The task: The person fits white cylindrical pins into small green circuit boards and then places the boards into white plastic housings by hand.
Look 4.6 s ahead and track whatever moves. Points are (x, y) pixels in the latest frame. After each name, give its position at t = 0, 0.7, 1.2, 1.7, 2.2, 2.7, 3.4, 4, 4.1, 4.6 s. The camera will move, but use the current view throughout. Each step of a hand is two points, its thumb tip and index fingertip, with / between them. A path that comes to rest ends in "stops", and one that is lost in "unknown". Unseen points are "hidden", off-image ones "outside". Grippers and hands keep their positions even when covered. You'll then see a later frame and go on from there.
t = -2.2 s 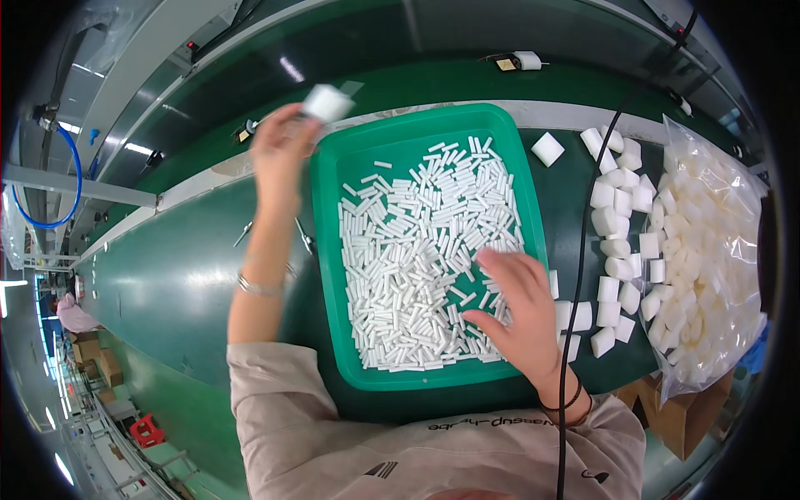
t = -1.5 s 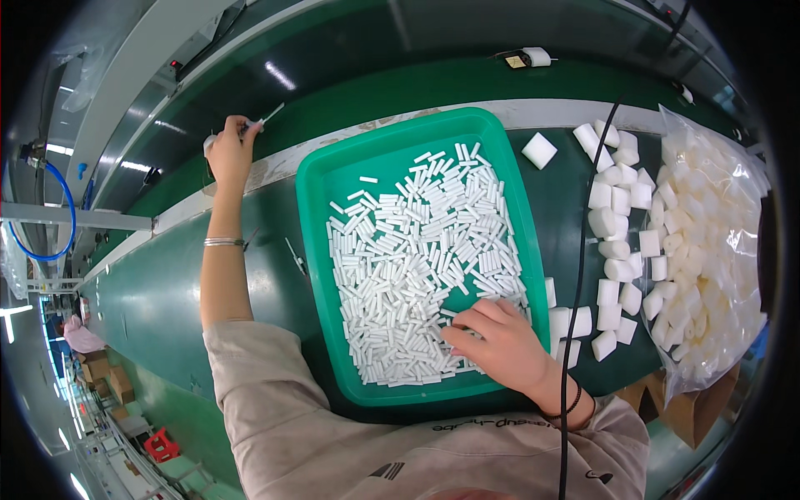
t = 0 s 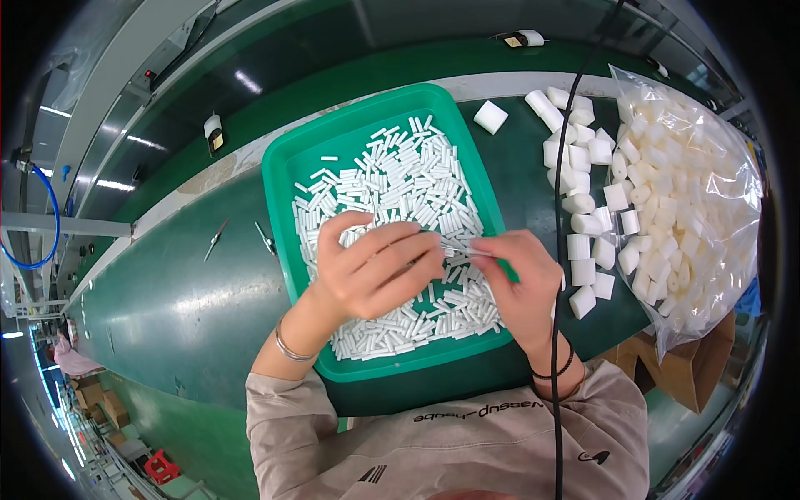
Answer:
green circuit board with battery: hidden (415, 251) (401, 220) (391, 232) (414, 265) (425, 271) (426, 272) (356, 243) (243, 155) (162, 182)
white foam-like housing: (578, 203) (578, 203) (575, 205) (467, 253) (466, 272) (472, 281) (472, 272) (403, 238) (274, 140) (167, 177)
white cylindrical pin: (475, 251) (451, 271) (441, 234) (448, 242) hidden hidden hidden hidden hidden hidden
left hand: (442, 266)/(432, 254) (437, 266)/(444, 227) (410, 231)/(411, 201) (420, 258)/(401, 212) (444, 293)/(432, 245) (452, 301)/(444, 247) (448, 292)/(444, 244) (399, 236)/(393, 203) (273, 149)/(267, 138) (199, 142)/(187, 136)
right hand: (480, 256)/(487, 244) (464, 285)/(469, 264) (578, 214)/(593, 194) (469, 268)/(474, 228) (453, 296)/(487, 259) (459, 311)/(511, 292) (459, 301)/(494, 266) (452, 291)/(477, 220) (454, 287)/(453, 247) (451, 298)/(447, 263)

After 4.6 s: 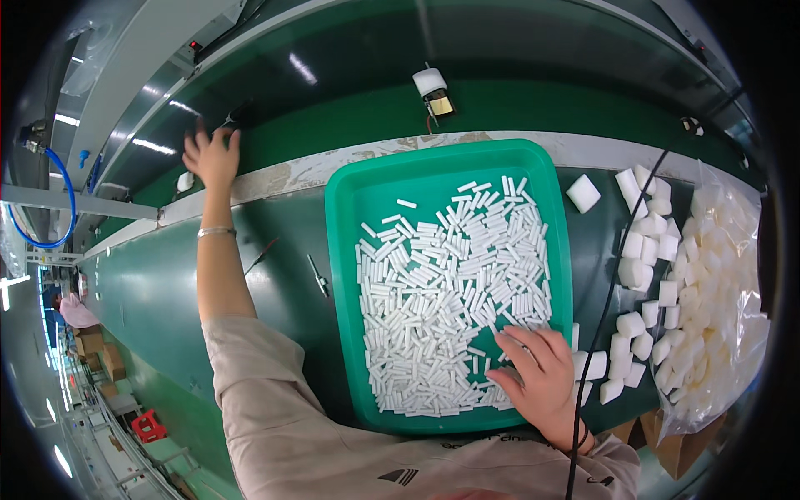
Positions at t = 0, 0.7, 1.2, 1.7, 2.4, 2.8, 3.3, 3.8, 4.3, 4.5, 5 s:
green circuit board with battery: (232, 119) (466, 242) (494, 367) (495, 377) (495, 356) (495, 358) (489, 367) (492, 377) (493, 382) (491, 382) (496, 387)
white foam-like housing: (630, 324) (630, 324) (630, 324) (630, 324) (628, 324) (598, 333) (540, 349) (532, 374) (541, 383) (537, 387) (531, 388)
white cylindrical pin: hidden (520, 355) (528, 355) (532, 362) (537, 361) (539, 357) (543, 375) (543, 368) hidden hidden hidden
left hand: (237, 135)/(224, 126) (463, 270)/(437, 208) (499, 379)/(497, 320) (507, 391)/(517, 359) (505, 368)/(508, 319) (504, 369)/(502, 331) (508, 385)/(507, 344) (502, 393)/(494, 343) (510, 395)/(514, 363) (510, 397)/(515, 365) (501, 385)/(510, 366)
right hand: (500, 372)/(506, 341) (524, 364)/(531, 354) (530, 363)/(526, 348) (542, 363)/(550, 354) (639, 344)/(641, 314) (591, 340)/(611, 324) (531, 372)/(543, 333) (524, 383)/(537, 355) (522, 397)/(552, 373) (513, 402)/(553, 385) (516, 386)/(535, 358)

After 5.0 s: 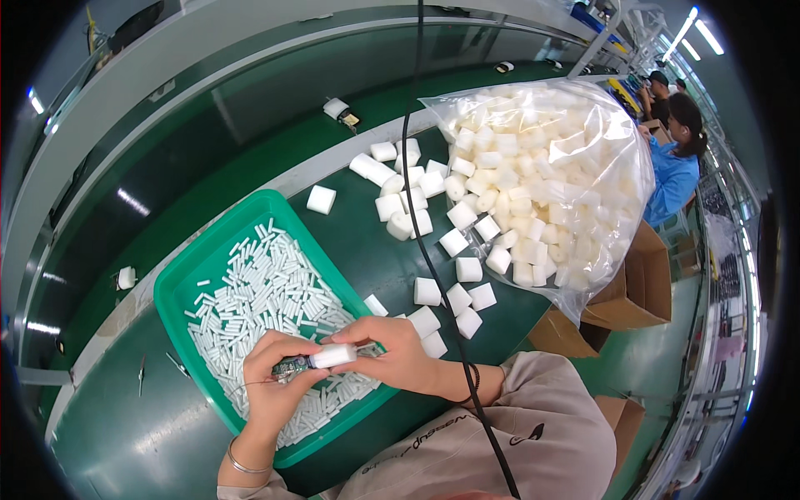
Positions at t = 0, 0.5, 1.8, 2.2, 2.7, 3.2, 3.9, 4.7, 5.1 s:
green circuit board with battery: (292, 366) (287, 359) (76, 325) (71, 341) (76, 336) (82, 329) stops
green circuit board with battery: (60, 346) (60, 346) (60, 346) (60, 346) (60, 346) (75, 266) (267, 333) (304, 362) (317, 372)
white foam-like housing: (332, 356) (328, 342) (75, 302) (76, 331) (79, 328) stops
white cylindrical pin: hidden hidden hidden hidden hidden hidden (346, 332) (350, 351) (342, 366)
left hand: (330, 372)/(317, 351) (320, 366)/(305, 344) (87, 326)/(89, 322) (80, 353)/(81, 351) (84, 308)/(76, 308) (97, 284)/(90, 282) (274, 350)/(253, 315) (301, 369)/(305, 358) (316, 383)/(315, 383)
right hand: (340, 366)/(337, 336) (354, 334)/(326, 324) (346, 377)/(333, 362) (352, 375)/(337, 360) (358, 381)/(338, 364) (360, 388)/(339, 371) (354, 334)/(356, 326) (351, 351)/(348, 339) (349, 361)/(346, 354)

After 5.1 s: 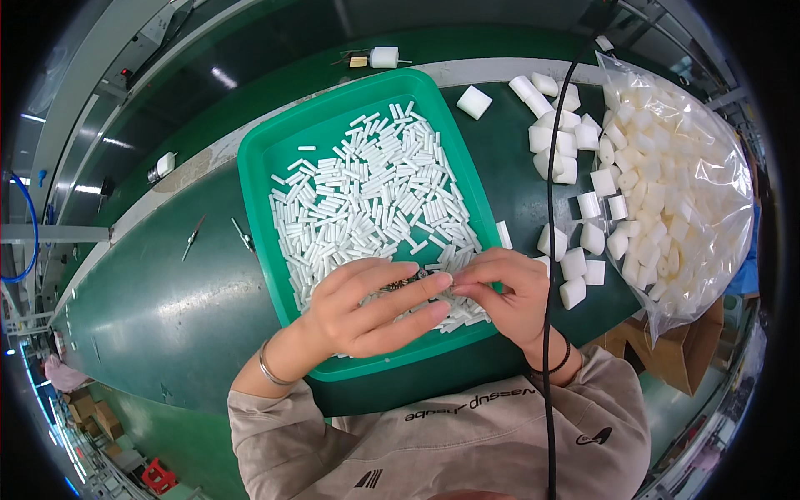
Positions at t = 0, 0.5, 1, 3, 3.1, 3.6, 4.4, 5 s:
green circuit board with battery: (400, 284) (393, 294) (403, 280) (378, 277) (379, 278) (384, 290) (187, 169) (172, 167)
white foam-like housing: (552, 242) (552, 242) (552, 242) (444, 276) (443, 277) (441, 292) (184, 141) (169, 144)
left hand: (420, 300)/(427, 301) (420, 311)/(442, 313) (420, 307)/(422, 249) (410, 302)/(398, 262) (411, 304)/(402, 263) (423, 316)/(423, 267) (180, 164)/(185, 162) (149, 162)/(132, 160)
right hand: (459, 286)/(462, 277) (457, 290)/(458, 277) (454, 295)/(459, 281) (436, 299)/(455, 251) (436, 301)/(455, 252) (434, 318)/(463, 296) (440, 300)/(438, 274) (437, 325)/(432, 284)

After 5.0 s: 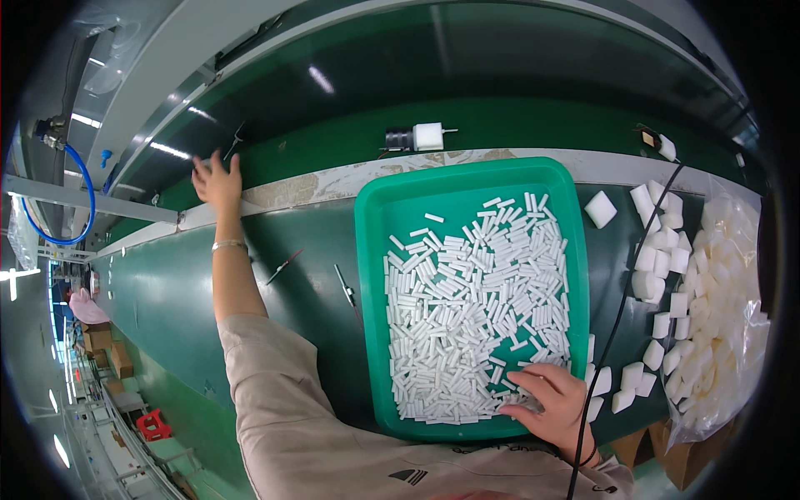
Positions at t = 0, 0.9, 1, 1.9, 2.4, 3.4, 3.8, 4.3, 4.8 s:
green circuit board with battery: (306, 183) (377, 149) stops
green circuit board with battery: (235, 139) (481, 224) (542, 285) (543, 356) (536, 384) (523, 363) (521, 369) (514, 371) (507, 376)
white foam-like housing: (306, 159) (355, 136) stops
white foam-like housing: (644, 285) (644, 285) (644, 285) (644, 285) (644, 285) (642, 284) (633, 295) (602, 331) (561, 362)
white cylindrical pin: hidden (510, 390) (531, 380) (514, 392) (553, 385) (556, 363) (557, 369) (558, 358) (558, 368)
left hand: (233, 158)/(214, 152) (439, 231)/(464, 227) (501, 287)/(511, 283) (526, 378)/(520, 345) (534, 394)/(526, 346) (529, 372)/(528, 336) (530, 374)/(524, 336) (523, 373)/(522, 339) (524, 387)/(521, 349)
right hand: (508, 408)/(518, 378) (521, 392)/(532, 383) (532, 386)/(537, 375) (517, 399)/(520, 386) (550, 386)/(562, 380) (632, 298)/(641, 281) (633, 300)/(643, 288) (596, 344)/(616, 306) (554, 376)/(576, 349)

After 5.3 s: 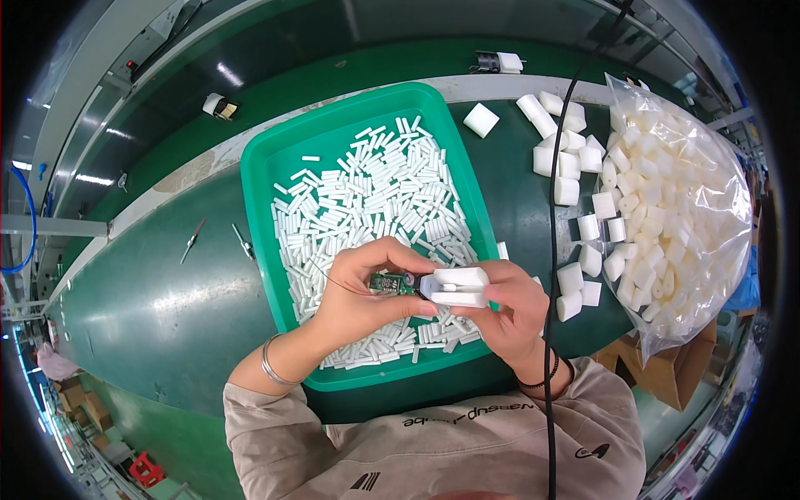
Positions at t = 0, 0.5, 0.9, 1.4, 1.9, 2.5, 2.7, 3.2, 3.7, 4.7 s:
green circuit board with battery: (396, 284) (403, 285) (146, 191) (138, 192) (131, 193) stops
green circuit board with battery: (122, 180) (122, 180) (122, 180) (122, 180) (122, 132) (338, 172) (374, 223) (376, 239) (402, 287) (380, 251)
white foam-like housing: (460, 287) (459, 288) (141, 167) (120, 182) stops
white foam-like housing: (566, 191) (566, 191) (566, 191) (566, 191) (566, 191) (566, 191) (566, 191) (566, 191) (566, 191) (548, 206)
white cylindrical pin: hidden hidden hidden hidden hidden (439, 293) (452, 293) (457, 282) (456, 292) (452, 261)
left hand: (434, 311)/(430, 272) (429, 301)/(427, 262) (149, 177)/(149, 182) (118, 183)/(103, 204) (145, 141)/(141, 142) (345, 211)/(340, 150) (399, 273)/(391, 203) (407, 285)/(389, 223) (441, 314)/(434, 263) (421, 282)/(402, 236)
right hand: (448, 313)/(478, 294) (445, 312)/(497, 235) (441, 297)/(439, 274) (439, 307)/(436, 277) (437, 326)/(438, 307) (446, 301)/(453, 289) (459, 296)/(462, 280) (458, 294)/(459, 280) (460, 305)/(469, 288) (546, 219)/(552, 198)

